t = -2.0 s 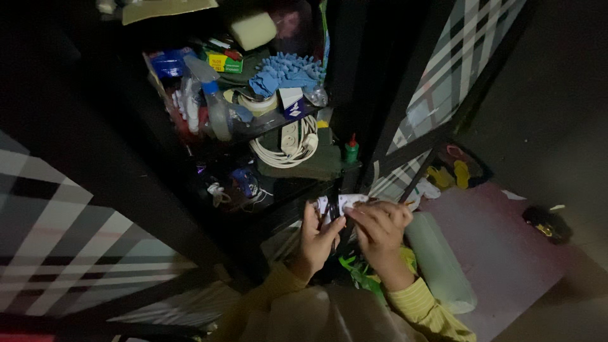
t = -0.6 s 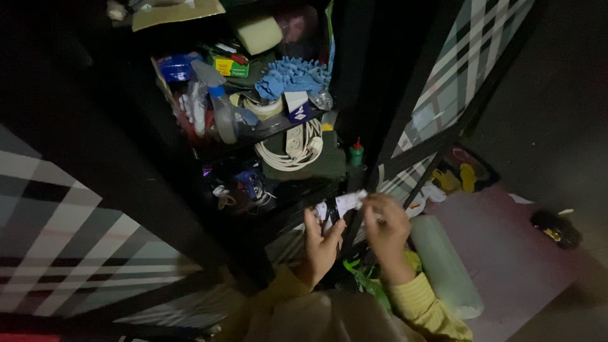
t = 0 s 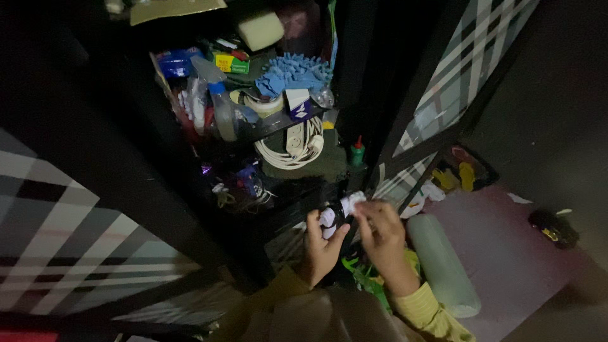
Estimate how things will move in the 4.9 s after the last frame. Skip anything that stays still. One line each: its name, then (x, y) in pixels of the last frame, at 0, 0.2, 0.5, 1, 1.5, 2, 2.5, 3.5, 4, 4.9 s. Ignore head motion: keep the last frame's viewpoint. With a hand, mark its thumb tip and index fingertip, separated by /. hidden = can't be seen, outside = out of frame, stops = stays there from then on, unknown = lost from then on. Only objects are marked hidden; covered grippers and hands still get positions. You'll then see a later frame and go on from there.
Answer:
white glue gun with black cord: (336, 214) (337, 213) (336, 212) (337, 212) (353, 226) (343, 223) (342, 223) (325, 203) (321, 206) (329, 213)
small crumpled white tissue: (352, 203) (351, 205) (351, 203) (379, 191) (362, 204) (349, 209) (352, 210) (370, 192) (369, 198) (364, 201)
left hand: (345, 226)/(329, 209) (346, 229)/(330, 210) (346, 227)/(330, 209) (344, 229)/(328, 208) (345, 238)/(341, 226) (341, 234)/(334, 217) (342, 233)/(335, 215) (327, 218)/(318, 196) (322, 221)/(313, 198) (328, 227)/(320, 209)
right hand: (357, 214)/(358, 206) (355, 215)/(358, 211) (356, 211)/(359, 208) (384, 196)/(384, 196) (369, 209)/(367, 204) (361, 223)/(354, 213) (363, 215)/(357, 209) (374, 201)/(375, 187) (375, 198)/(374, 191) (369, 201)/(360, 204)

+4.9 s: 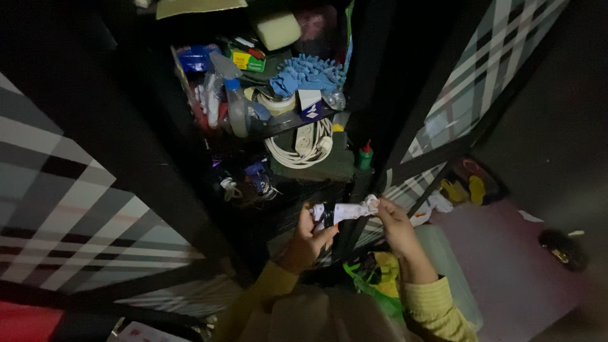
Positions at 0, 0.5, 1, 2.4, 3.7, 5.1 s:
white glue gun with black cord: (335, 213) (328, 202) (328, 204) (329, 209) (332, 214) (329, 204)
small crumpled white tissue: (371, 203) (354, 192) (344, 197) (344, 195) (350, 210) (342, 207)
left hand: (334, 228)/(326, 209) (326, 211)/(328, 202) (322, 207)/(332, 209) (321, 211)/(336, 217) (338, 225)/(331, 208) (335, 218)/(320, 201)
right hand: (375, 204)/(367, 206) (355, 205)/(358, 196) (347, 209)/(346, 202) (349, 217)/(343, 199) (356, 219)/(358, 208) (344, 208)/(350, 205)

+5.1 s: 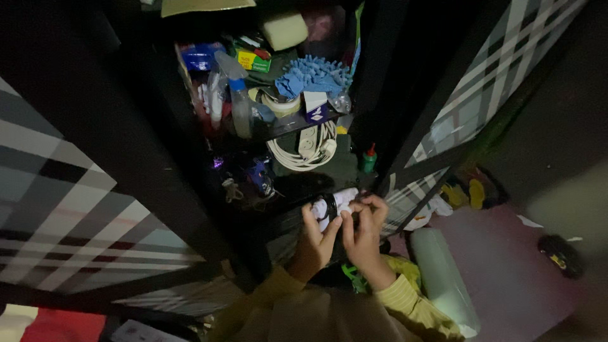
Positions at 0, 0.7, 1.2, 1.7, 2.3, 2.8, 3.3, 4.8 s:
white glue gun with black cord: (333, 205) (334, 208) (335, 212) (333, 213) (328, 212) (331, 215) (334, 220) (342, 230)
left hand: (338, 220)/(324, 202) (339, 223)/(323, 203) (341, 229)/(327, 212) (340, 230)/(324, 210) (335, 226)/(322, 209) (339, 233)/(321, 212) (341, 236)/(321, 218) (337, 241)/(347, 235)

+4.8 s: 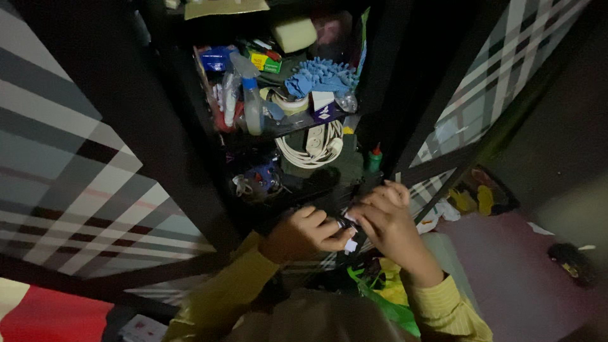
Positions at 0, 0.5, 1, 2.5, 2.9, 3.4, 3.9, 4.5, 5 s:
white glue gun with black cord: (347, 229) (347, 228) (350, 230) (334, 202) (334, 201) (333, 201) (329, 199) (338, 207) (342, 212)
small crumpled white tissue: (350, 216) (349, 215) (352, 217) (341, 204) (343, 204) (343, 204) (344, 202) (348, 202) (376, 198)
left hand: (342, 240)/(352, 234) (343, 239)/(354, 232) (342, 240)/(355, 233) (339, 215)/(336, 206) (339, 216)/(336, 205) (337, 216)/(333, 202) (330, 208)/(331, 198) (326, 208)/(341, 213) (330, 210)/(347, 220)
right hand: (357, 218)/(355, 210) (357, 219)/(355, 212) (359, 218)/(358, 211) (349, 211)/(348, 203) (350, 211)/(350, 204) (349, 211)/(349, 204) (351, 210)/(353, 203) (353, 214)/(349, 207) (382, 202)/(385, 198)

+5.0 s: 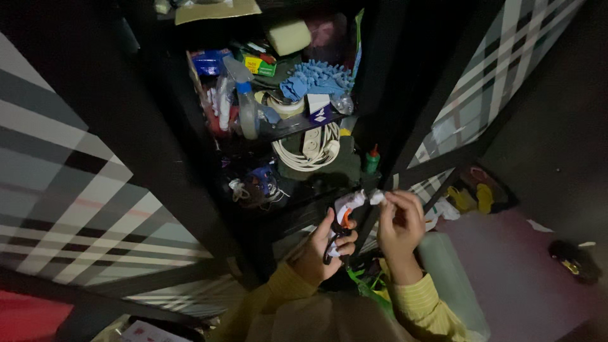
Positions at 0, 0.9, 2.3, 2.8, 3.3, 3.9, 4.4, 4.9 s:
white glue gun with black cord: (342, 212) (339, 206) (317, 208) (322, 212) stops
small crumpled white tissue: (376, 197) (380, 197) (345, 194) (336, 199) (335, 201) stops
left hand: (330, 210)/(347, 219) (338, 220)/(341, 208) (321, 219)/(317, 212) (329, 223)/(321, 209) (330, 224)/(322, 213) (331, 225)/(323, 210) (326, 225)/(318, 211) (329, 227)/(315, 209)
right hand: (382, 201)/(385, 197) (381, 205)/(384, 201) (350, 197)/(349, 191) (343, 201)/(344, 197) stops

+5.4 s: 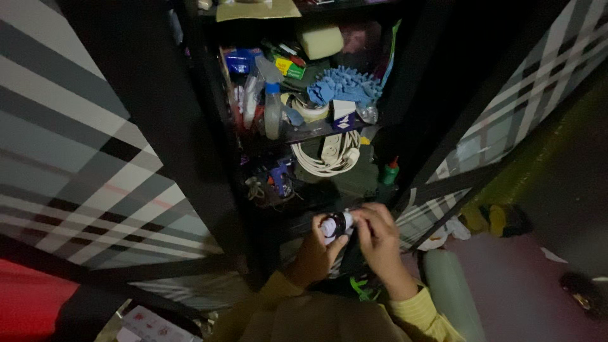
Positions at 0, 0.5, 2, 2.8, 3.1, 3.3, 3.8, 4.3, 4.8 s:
white glue gun with black cord: (337, 224) (338, 228) (345, 227) (344, 224) (345, 224) (345, 225) (344, 228) (348, 234) (352, 235)
small crumpled white tissue: (349, 218) hidden (366, 211) (382, 214) (368, 214) (367, 212) (357, 228) (362, 222) (368, 217)
left hand: (343, 239)/(328, 217) (347, 242)/(334, 219) (349, 244)/(337, 223) (348, 239)/(340, 219) (351, 238)/(341, 218) (350, 241)/(338, 218) (352, 242)/(339, 220) (356, 249)/(342, 225) (356, 253)/(344, 229)
right hand: (359, 217)/(357, 212) (359, 222)/(357, 217) (375, 215)/(374, 210) (390, 219)/(389, 215) (375, 226)/(372, 218) (371, 226)/(373, 218) (364, 229)/(363, 221) (368, 222)/(366, 217) (371, 220)/(370, 215)

